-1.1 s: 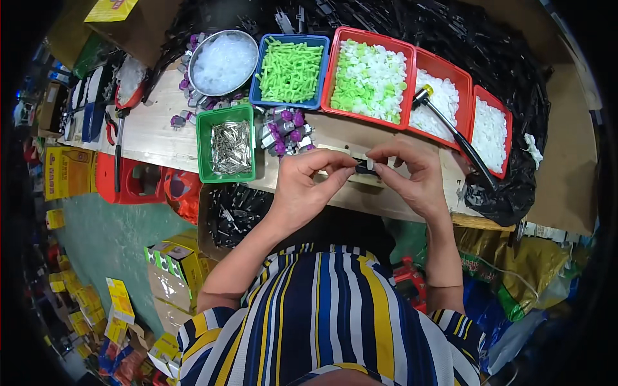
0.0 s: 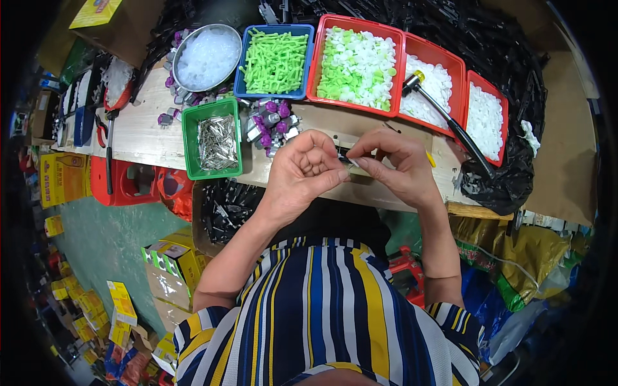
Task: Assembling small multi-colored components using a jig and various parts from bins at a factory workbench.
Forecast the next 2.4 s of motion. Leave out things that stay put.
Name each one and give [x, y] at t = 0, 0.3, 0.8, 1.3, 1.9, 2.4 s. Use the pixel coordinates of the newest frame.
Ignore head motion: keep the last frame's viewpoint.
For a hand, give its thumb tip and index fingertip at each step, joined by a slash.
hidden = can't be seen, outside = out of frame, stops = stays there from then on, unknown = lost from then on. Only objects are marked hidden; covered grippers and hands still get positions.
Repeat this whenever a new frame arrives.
small white plastic gear: [353, 163] [358, 160] [348, 170] [346, 163] [345, 173] [345, 175]
left hand: [346, 173]/[334, 153] [347, 172]/[335, 151] [344, 174]/[334, 155] [343, 175]/[341, 146] [344, 180]/[346, 161] [343, 182]/[347, 164]
right hand: [358, 165]/[352, 154] [360, 161]/[355, 152] [351, 173]/[347, 160] [355, 171]/[356, 161] [355, 177]/[356, 171] [356, 181]/[356, 174]

